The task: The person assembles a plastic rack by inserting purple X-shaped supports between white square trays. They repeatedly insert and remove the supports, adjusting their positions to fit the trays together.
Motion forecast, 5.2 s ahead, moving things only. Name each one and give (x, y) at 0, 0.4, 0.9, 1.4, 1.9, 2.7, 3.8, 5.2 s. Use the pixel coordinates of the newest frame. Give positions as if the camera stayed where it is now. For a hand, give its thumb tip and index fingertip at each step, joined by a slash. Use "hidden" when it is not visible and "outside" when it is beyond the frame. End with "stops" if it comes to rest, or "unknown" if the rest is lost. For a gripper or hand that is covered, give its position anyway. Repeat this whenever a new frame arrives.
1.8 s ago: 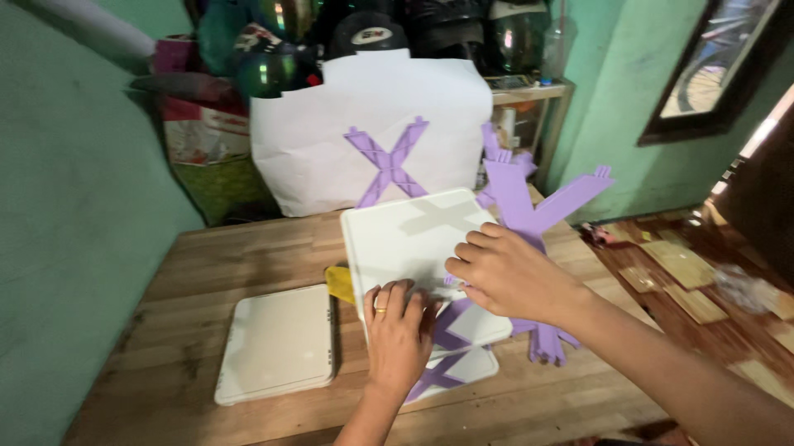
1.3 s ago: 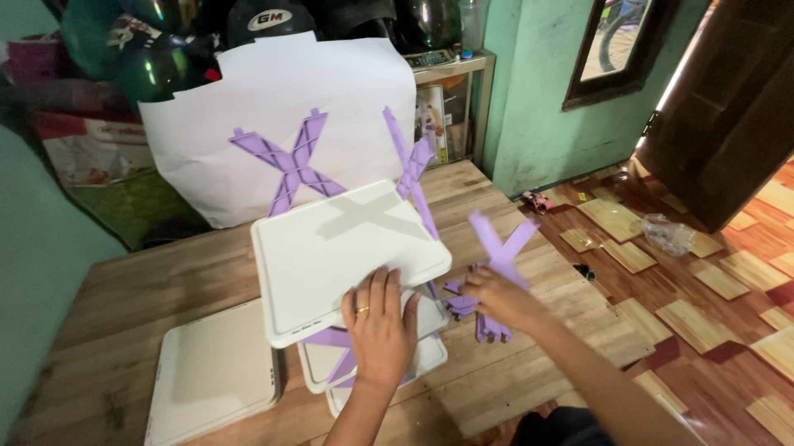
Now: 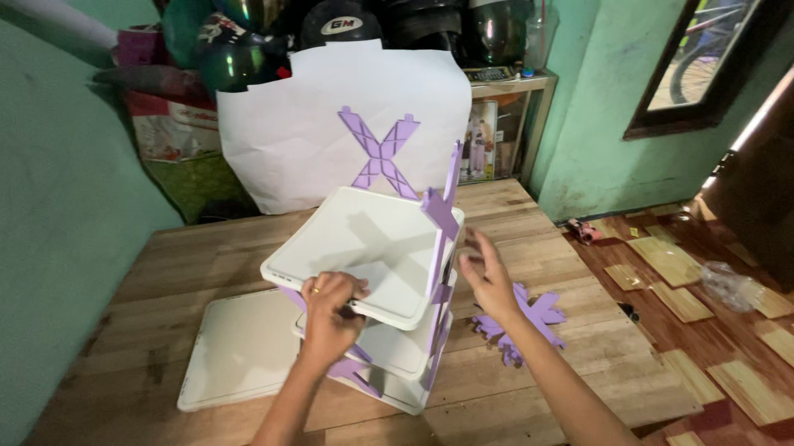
purple X-shaped support: (444, 223) (434, 235) (391, 247) (391, 250) (389, 253) stops
purple X-shaped support: (380, 155) (399, 158) (456, 170) (452, 169) (445, 172) stops
left hand: (358, 318)/(360, 298) (334, 311)/(331, 293) (297, 259)/(322, 254) (356, 285)/(353, 275) (369, 277)/(361, 276) (372, 276)/(362, 283) (376, 284)/(348, 272) (381, 287)/(350, 274)
right hand: (462, 258)/(473, 230) (446, 248)/(448, 234) (412, 275)/(422, 272) (406, 282)/(423, 274) (385, 281)/(393, 265) (389, 278)/(387, 271) (397, 284)/(419, 259) (409, 285)/(422, 271)

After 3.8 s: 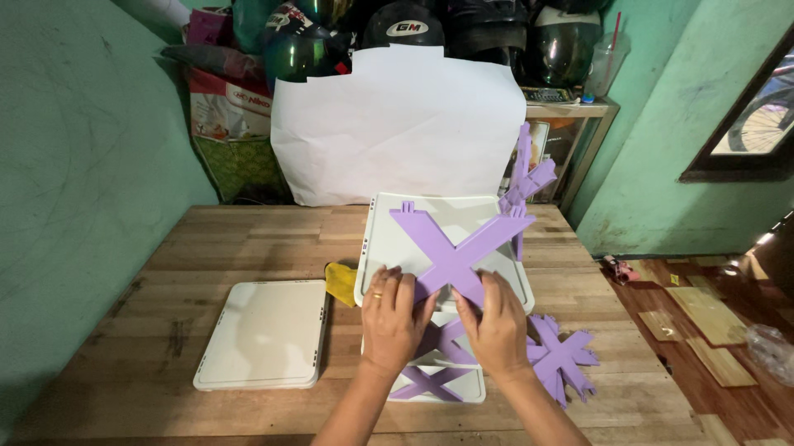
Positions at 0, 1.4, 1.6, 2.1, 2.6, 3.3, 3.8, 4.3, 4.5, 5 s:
white tiered tray rack with purple supports: (442, 301) (442, 301) (442, 301) (442, 301) (442, 301) (431, 296) (428, 295) (433, 289) stops
purple X-shaped support: (452, 264) (450, 267) (447, 262) (446, 264) (448, 265) (468, 252) (467, 250) (475, 251) (475, 250) (485, 245)
purple X-shaped support: (521, 188) (521, 188) (521, 188) (521, 188) (521, 188) (488, 173) stops
left hand: (435, 292)/(410, 276) (443, 296)/(412, 279) (461, 287)/(440, 274) (460, 279)/(441, 299) (460, 279)/(457, 286) (431, 275)/(425, 277) (428, 294)/(417, 292) (434, 289)/(422, 291) (435, 287)/(423, 290) (435, 283)/(425, 286)
right hand: (455, 296)/(482, 273) (467, 298)/(482, 286) (485, 300)/(497, 295) (471, 299)/(484, 290) (474, 296)/(486, 295) (472, 294)/(479, 289) (440, 286)/(444, 274) (441, 284)/(440, 287) (444, 281)/(438, 288) (452, 280)/(441, 290)

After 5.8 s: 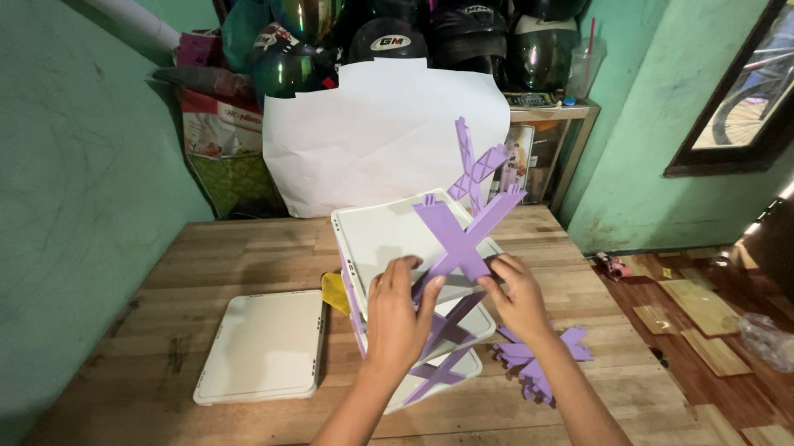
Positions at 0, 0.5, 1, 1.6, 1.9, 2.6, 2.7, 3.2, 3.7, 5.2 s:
white tiered tray rack with purple supports: (419, 297) (406, 304) (397, 308) (391, 305) (388, 306) (390, 298) (391, 298) (395, 301) (397, 303) (390, 305)
purple X-shaped support: (462, 248) (418, 262) (414, 262) (403, 263) stops
left hand: (440, 280)/(416, 264) (445, 316)/(422, 299) (434, 294)/(418, 282) (419, 287)/(415, 294) (417, 289)/(415, 294) (434, 321)/(441, 290) (440, 314)/(447, 284) (437, 319)/(435, 306) (429, 312)/(428, 309) (422, 301)/(406, 293)
right hand: (479, 276)/(488, 262) (458, 303)/(456, 291) (445, 294)/(447, 286) (432, 291)/(441, 295) (431, 290)/(439, 294) (446, 312)/(443, 282) (444, 315)/(446, 282) (427, 325)/(448, 283) (428, 320)/(445, 299) (430, 296)/(436, 283)

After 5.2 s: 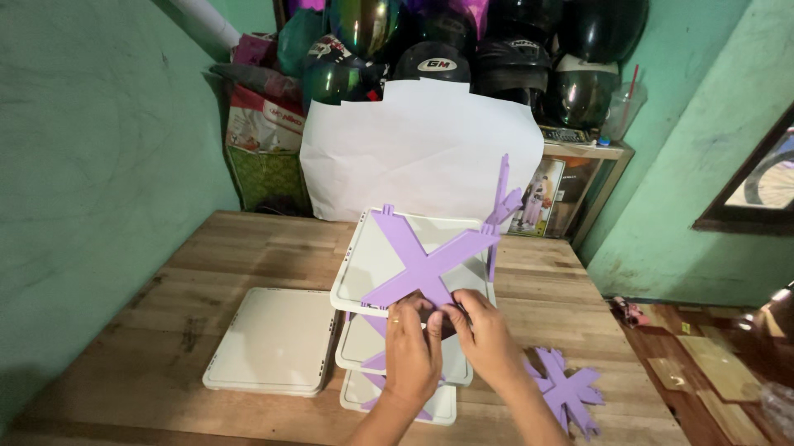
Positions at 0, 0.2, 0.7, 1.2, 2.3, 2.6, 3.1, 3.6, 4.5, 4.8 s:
white tiered tray rack with purple supports: (408, 312) (401, 312) (390, 313) (393, 317) (398, 314) (400, 312) (424, 303) stops
purple X-shaped support: (423, 270) (420, 271) (419, 273) (418, 276) (405, 244) (427, 245) (520, 260) (591, 337) (560, 378) (556, 383)
left hand: (441, 312)/(426, 302) (437, 309)/(423, 297) (433, 300)/(427, 295) (449, 286)/(408, 288) (429, 252)/(433, 282) (452, 254)/(444, 279) (527, 325)/(498, 302) (507, 324)/(506, 308) (515, 310)/(489, 283) (501, 307)/(485, 278)
right hand: (447, 308)/(454, 297) (446, 314)/(454, 299) (445, 317)/(455, 309) (448, 329)/(459, 291) (445, 314)/(459, 300) (462, 314)/(467, 301) (554, 325)/(539, 319) (584, 386)/(573, 388) (555, 403)/(551, 407) (558, 361)/(553, 357)

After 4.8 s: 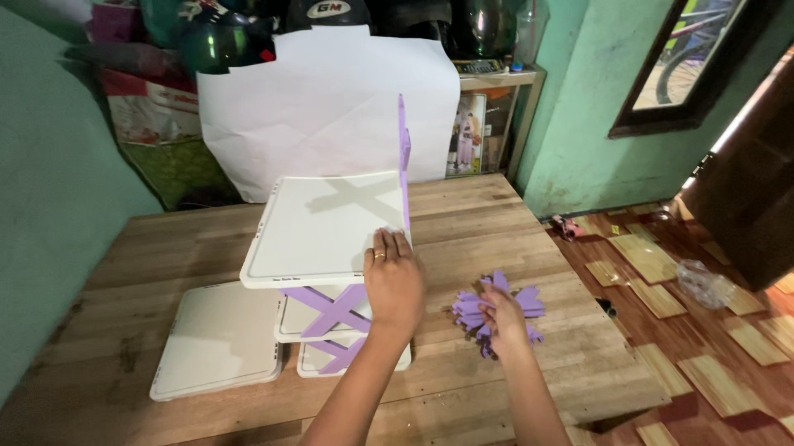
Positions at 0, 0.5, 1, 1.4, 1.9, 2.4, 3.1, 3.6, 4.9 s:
white tiered tray rack with purple supports: (337, 275) (376, 283) (342, 283) (343, 282) (333, 283) (333, 283) (349, 277) (359, 276) (356, 280)
purple X-shaped support: (404, 159) (420, 225) (384, 234) (391, 236) (389, 242) (388, 239) (518, 211) (499, 291) (490, 311)
left hand: (415, 257)/(396, 232) (338, 302)/(358, 279) (321, 288)/(322, 264) (364, 267)/(335, 254) (365, 265)/(336, 263) (361, 260)/(331, 258) (342, 263)/(335, 257) (342, 263)/(339, 261) (345, 270)/(340, 263)
right hand: (491, 292)/(488, 289) (462, 265)/(464, 259) (402, 273)/(418, 246) (390, 269)/(412, 244) (388, 266)/(414, 247) (384, 259)/(408, 240) (489, 246)/(499, 249) (494, 318)/(510, 323) (472, 295)/(482, 293)

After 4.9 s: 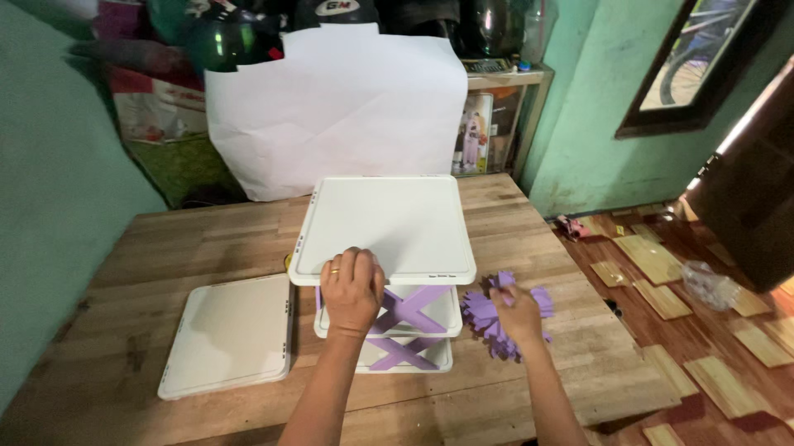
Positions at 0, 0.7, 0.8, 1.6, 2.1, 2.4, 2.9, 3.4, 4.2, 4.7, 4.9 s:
white tiered tray rack with purple supports: (386, 273) (380, 293) (385, 303) (397, 291) (392, 285) (393, 293) (399, 294) (400, 296) (393, 297) (388, 299) (395, 300)
left hand: (373, 263)/(368, 255) (381, 310)/(366, 277) (385, 322)/(368, 286) (331, 307)/(375, 284) (344, 299)/(396, 292) (329, 295)/(391, 292) (331, 293)/(393, 283) (338, 294)/(393, 278) (323, 291)/(393, 300) (322, 281)/(377, 269) (339, 284)/(386, 263)
right hand: (492, 289)/(500, 287) (476, 283)/(426, 281) (481, 287)/(429, 286) (510, 280)/(438, 276) (509, 282)/(442, 274) (513, 274)/(444, 276) (515, 264)/(450, 275) (518, 261)/(453, 288) (518, 271)/(449, 298) (477, 271)/(441, 260) (439, 290)/(453, 282)

